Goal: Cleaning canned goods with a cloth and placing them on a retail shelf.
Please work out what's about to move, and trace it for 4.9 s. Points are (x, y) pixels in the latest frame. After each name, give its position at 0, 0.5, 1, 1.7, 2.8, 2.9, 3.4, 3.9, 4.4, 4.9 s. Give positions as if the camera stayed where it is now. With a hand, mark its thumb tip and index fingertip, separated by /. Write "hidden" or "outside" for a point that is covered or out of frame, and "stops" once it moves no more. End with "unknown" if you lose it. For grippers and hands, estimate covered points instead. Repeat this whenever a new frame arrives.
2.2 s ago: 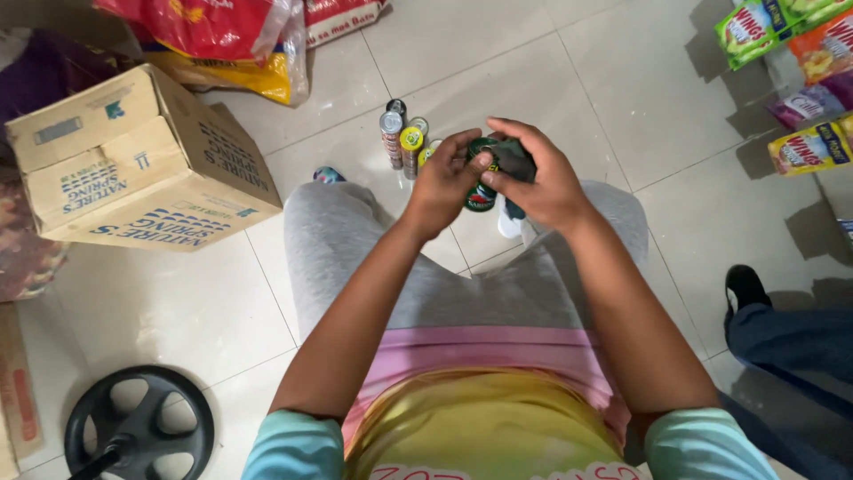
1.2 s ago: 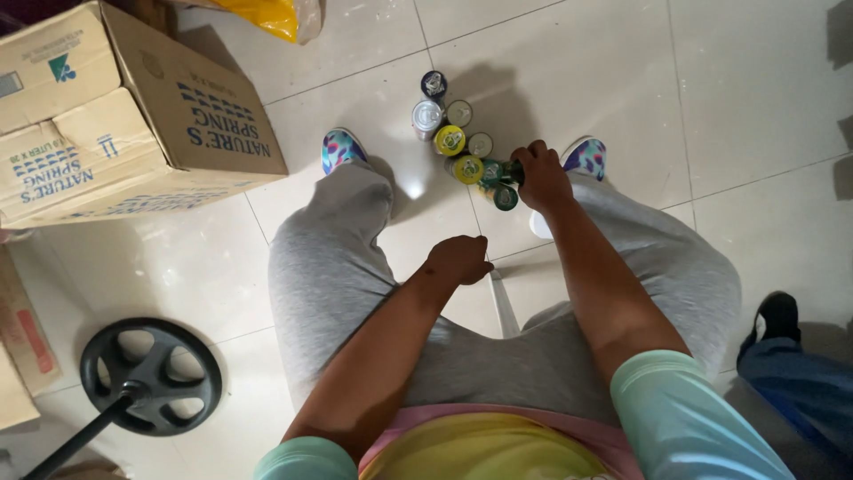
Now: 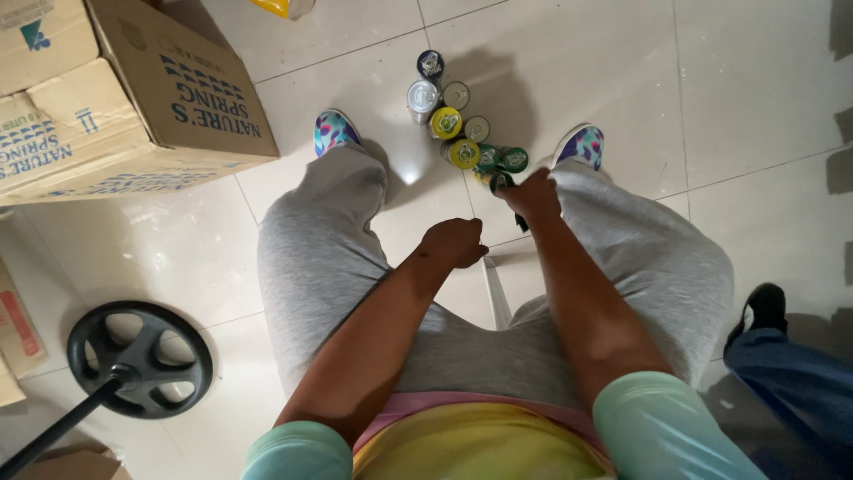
green and yellow Mega corned sardines can: (500, 183) (498, 178) (519, 223) (565, 447) hidden hidden hidden hidden outside outside
gray-green cleaning cloth: (520, 219) (516, 223) (571, 232) (741, 356) outside outside (702, 334) (675, 370) (654, 453) (615, 443)
left hand: (485, 250)/(471, 235) (488, 248)/(476, 232) (509, 247)/(512, 176) (492, 249)/(552, 231) (594, 402)/(633, 319) (581, 400)/(633, 322) (559, 364)/(604, 294) (562, 366)/(587, 281) (567, 359)/(562, 281) (527, 355)/(549, 281)
right hand: (495, 193)/(545, 175) (485, 184)/(514, 196) (521, 220)/(546, 224) (759, 370)/(796, 268) outside/(778, 349) outside/(780, 356) (739, 383)/(732, 331) (648, 431)/(694, 374) outside/(678, 479) (607, 472)/(683, 419)

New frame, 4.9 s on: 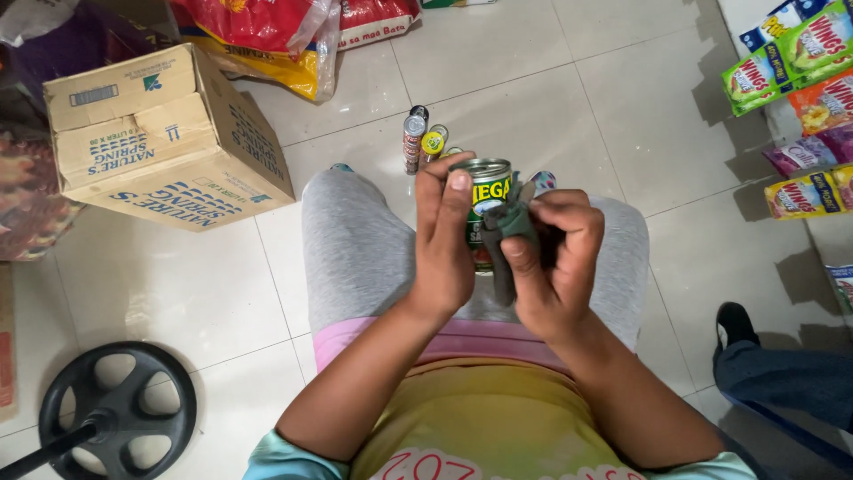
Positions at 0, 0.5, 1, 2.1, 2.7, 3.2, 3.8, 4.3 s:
green and yellow Mega corned sardines can: (486, 213) (494, 217) (498, 223) (478, 211) (512, 241) (518, 250) (504, 247) (526, 263)
gray-green cleaning cloth: (510, 233) (520, 241) (537, 210) (513, 240) (545, 209) (545, 218) (537, 232) (575, 194)
left hand: (460, 185)/(473, 164) (465, 185)/(481, 172) (457, 190)/(485, 182) (435, 176)/(461, 162) (481, 202)/(499, 193) (487, 204)/(502, 197) (477, 196)/(494, 190) (501, 212)/(537, 206)
right hand: (507, 247)/(542, 213) (521, 237)/(540, 212) (531, 208)/(550, 182) (509, 240)/(528, 213) (544, 202)/(565, 179) (544, 215)/(568, 193) (526, 234)/(547, 215) (601, 169)/(605, 154)

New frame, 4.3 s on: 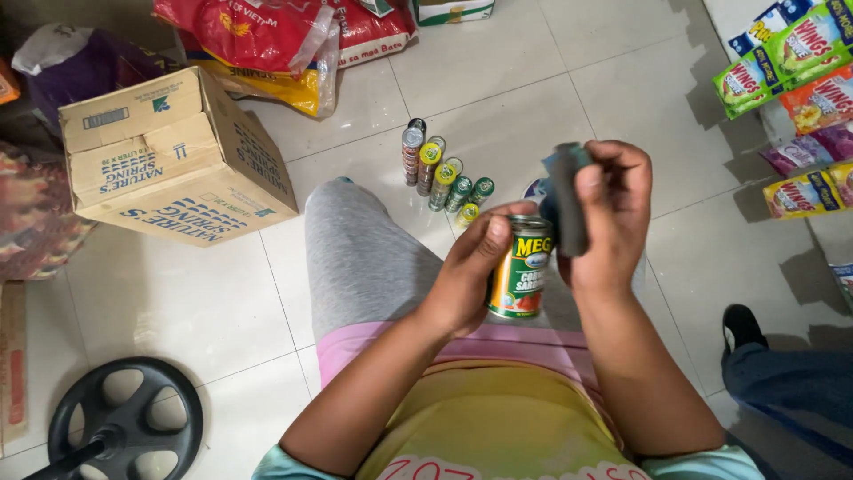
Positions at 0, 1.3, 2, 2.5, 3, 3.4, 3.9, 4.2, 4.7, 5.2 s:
green and yellow Mega corned sardines can: (521, 267) (470, 228) (504, 243) (477, 239) (477, 242) (478, 223) (490, 240) (504, 260) (509, 265) (504, 277)
gray-green cleaning cloth: (566, 197) (496, 247) (533, 232) (506, 245) (507, 256) (495, 261) (506, 262) (540, 233) (544, 238) (530, 256)
left hand: (495, 217)/(531, 211) (425, 183)/(473, 178) (457, 203)/(501, 185) (434, 198)/(493, 198) (433, 196)/(480, 199) (434, 185)/(473, 183) (469, 203)/(483, 199) (468, 216)/(495, 212) (484, 218)/(494, 211) (464, 215)/(523, 226)
right hand: (590, 173)/(595, 157) (485, 263)/(503, 236) (508, 243)/(523, 216) (494, 260)/(504, 230) (500, 271)/(514, 245) (492, 276)/(509, 249) (513, 275)/(536, 248) (514, 248)/(536, 218) (520, 251)/(544, 227) (514, 267)/(529, 240)

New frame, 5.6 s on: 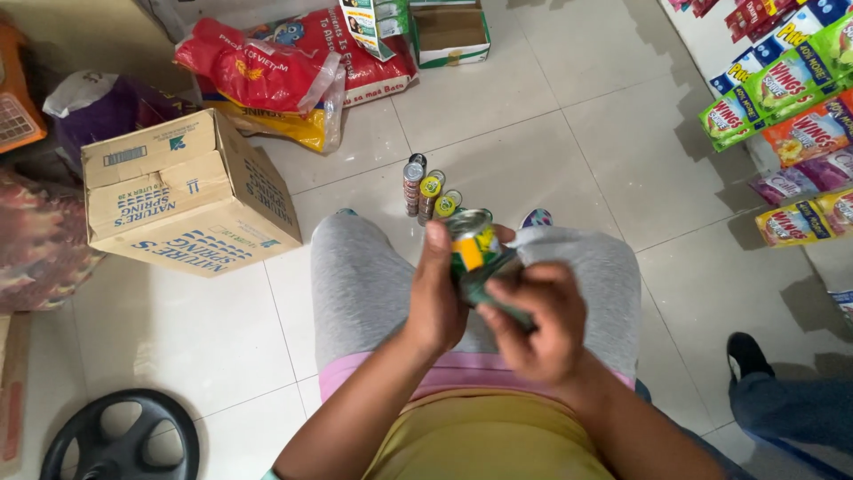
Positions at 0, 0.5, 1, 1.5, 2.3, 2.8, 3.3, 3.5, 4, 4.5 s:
green and yellow Mega corned sardines can: (476, 253) (465, 259) (468, 269) (467, 269) (495, 297) (485, 282) (492, 284) (476, 281) (484, 257) (479, 273)
gray-green cleaning cloth: (493, 285) (484, 301) (495, 301) (494, 288) (528, 265) (515, 272) (533, 269) (503, 287) (499, 277) (501, 285)
left hand: (427, 224)/(490, 229) (420, 231)/(474, 227) (423, 228)/(467, 227) (423, 227)/(473, 230) (468, 252)/(496, 256) (454, 247)/(480, 237) (480, 255)/(492, 232) (446, 234)/(482, 223) (453, 232)/(480, 218) (444, 229)/(478, 222)
right hand: (477, 312)/(490, 292) (474, 325)/(486, 305) (482, 314)/(498, 291) (485, 309)/(496, 290) (518, 273)/(533, 250) (502, 272)/(517, 251) (521, 269)/(535, 234) (496, 314)/(514, 272) (487, 293)/(496, 267) (498, 301)/(504, 271)

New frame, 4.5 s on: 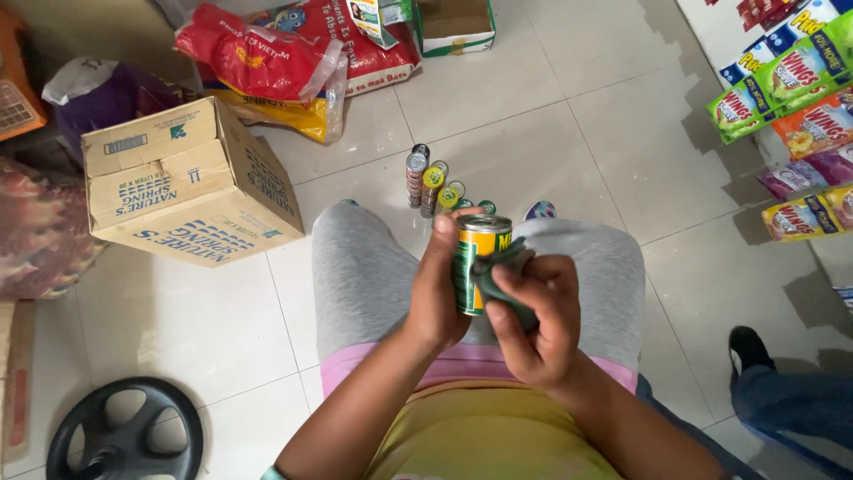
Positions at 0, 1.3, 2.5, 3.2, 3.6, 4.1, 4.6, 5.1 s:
green and yellow Mega corned sardines can: (481, 265) (495, 281) (495, 288) (494, 273) (497, 271) (474, 241) (465, 246) (457, 242)
gray-green cleaning cloth: (504, 279) (608, 280) (505, 276) (527, 279) (560, 282) (527, 303) (499, 298) (496, 291)
left hand: (446, 220)/(482, 213) (509, 293)/(503, 243) (514, 280)/(512, 245) (515, 269)/(513, 236) (513, 290)/(510, 233) (440, 197)/(487, 210) (426, 205)/(463, 215) (420, 200)/(454, 208)
right hand: (501, 295)/(508, 265) (650, 287)/(627, 258) (504, 289)/(507, 277) (507, 271)/(517, 255) (537, 279)/(546, 260) (513, 295)/(535, 275) (497, 305)/(483, 284) (493, 301)/(482, 282)

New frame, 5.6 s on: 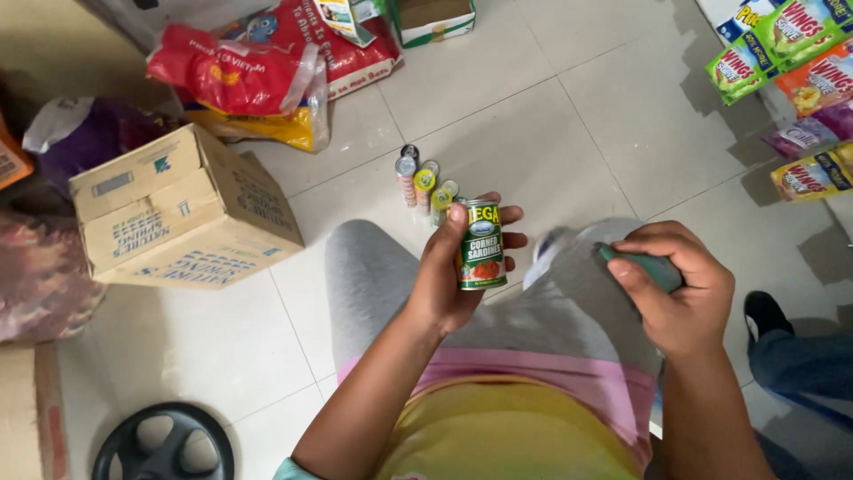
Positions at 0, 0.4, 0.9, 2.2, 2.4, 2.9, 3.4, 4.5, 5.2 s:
green and yellow Mega corned sardines can: (480, 244) (528, 153) outside hidden hidden hidden hidden hidden hidden
gray-green cleaning cloth: (642, 268) (681, 188) outside hidden hidden hidden hidden hidden hidden
left hand: (453, 208)/(494, 200) (514, 117)/(537, 110) outside unknown
right hand: (610, 265)/(621, 250) (658, 191)/(671, 188) outside unknown

